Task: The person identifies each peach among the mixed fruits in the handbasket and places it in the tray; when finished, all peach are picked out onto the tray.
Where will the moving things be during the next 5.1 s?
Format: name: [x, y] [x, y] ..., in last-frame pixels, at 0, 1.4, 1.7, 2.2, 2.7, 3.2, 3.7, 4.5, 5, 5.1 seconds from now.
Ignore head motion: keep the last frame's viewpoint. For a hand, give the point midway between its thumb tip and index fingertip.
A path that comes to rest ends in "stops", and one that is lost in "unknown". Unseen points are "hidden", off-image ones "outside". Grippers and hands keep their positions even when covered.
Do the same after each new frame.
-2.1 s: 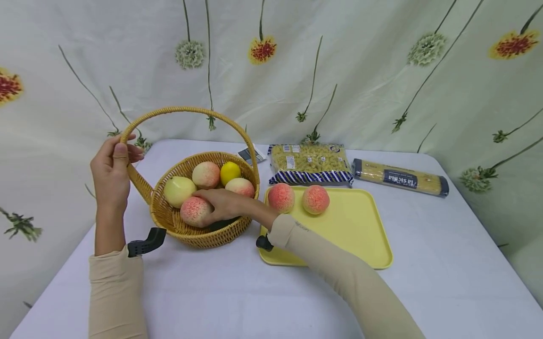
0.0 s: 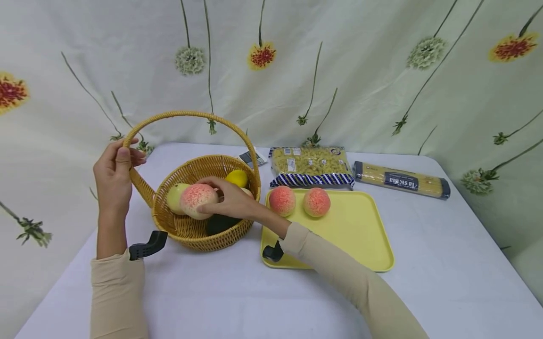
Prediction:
pink speckled peach: [199, 201] [261, 192] [278, 189] [301, 193] [321, 194] [336, 192] [347, 192] [355, 197] [355, 202] [355, 203]
right hand: [188, 196] [249, 185] [267, 182] [290, 187] [310, 187] [326, 187] [336, 185] [343, 191] [343, 196] [343, 196]

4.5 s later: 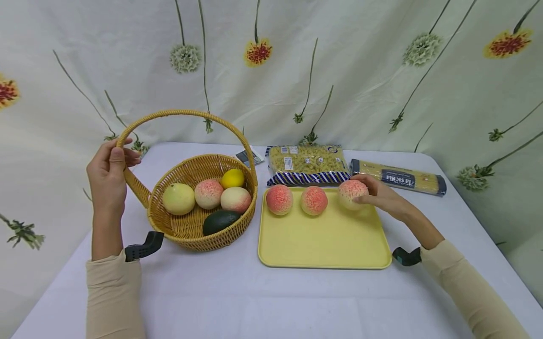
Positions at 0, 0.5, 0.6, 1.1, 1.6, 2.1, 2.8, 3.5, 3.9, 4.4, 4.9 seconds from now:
right hand: [340, 189] [340, 194] [340, 194] [341, 197] [340, 198] [340, 197] [340, 195] [333, 184] [317, 179] [292, 179] [269, 185]

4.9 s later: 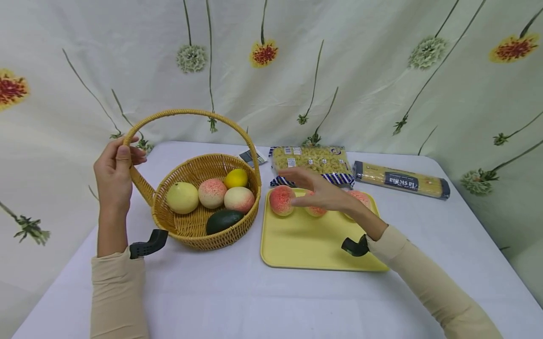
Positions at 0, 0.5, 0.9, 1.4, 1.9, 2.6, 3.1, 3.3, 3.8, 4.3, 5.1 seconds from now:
pink and cream peach: [239, 200] [239, 200] [239, 200] [239, 200] [239, 200] [237, 200] [233, 209] [231, 207] [231, 209] [228, 199] [229, 193]
right hand: [273, 185] [256, 190] [247, 190] [234, 191] [220, 193] [215, 193] [218, 204] [218, 206] [216, 209] [213, 198] [215, 188]

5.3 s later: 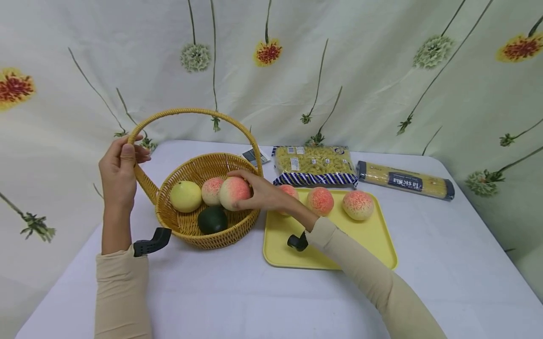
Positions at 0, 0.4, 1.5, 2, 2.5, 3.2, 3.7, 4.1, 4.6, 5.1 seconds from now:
pink and cream peach: [235, 193] [236, 195] [238, 187] [240, 188] [243, 190] [258, 197] [269, 201] [280, 208] [283, 219] [288, 229]
right hand: [220, 188] [221, 190] [221, 184] [225, 184] [229, 185] [244, 192] [257, 196] [265, 202] [270, 216] [275, 227]

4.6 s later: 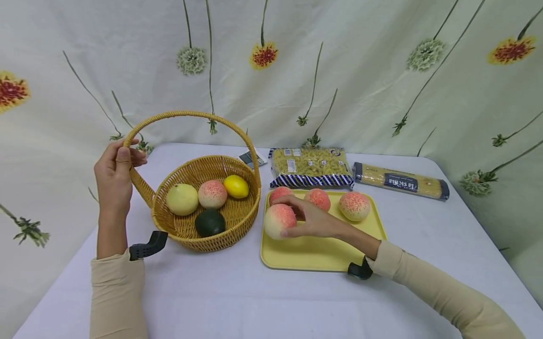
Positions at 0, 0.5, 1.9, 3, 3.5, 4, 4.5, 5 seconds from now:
pink and cream peach: [280, 221] [285, 231] [283, 234] stops
right hand: [267, 218] [272, 229] [274, 229] [274, 229] [272, 225] [264, 211] [243, 198] [219, 190]

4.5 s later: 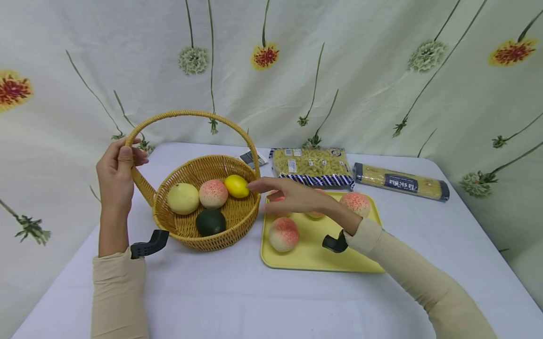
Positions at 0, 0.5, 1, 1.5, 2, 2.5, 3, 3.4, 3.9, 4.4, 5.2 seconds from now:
right hand: [244, 197] [220, 189] [204, 175] [200, 171] [197, 178] [194, 182] [193, 188] [196, 191] [196, 196] [196, 195] [195, 190]

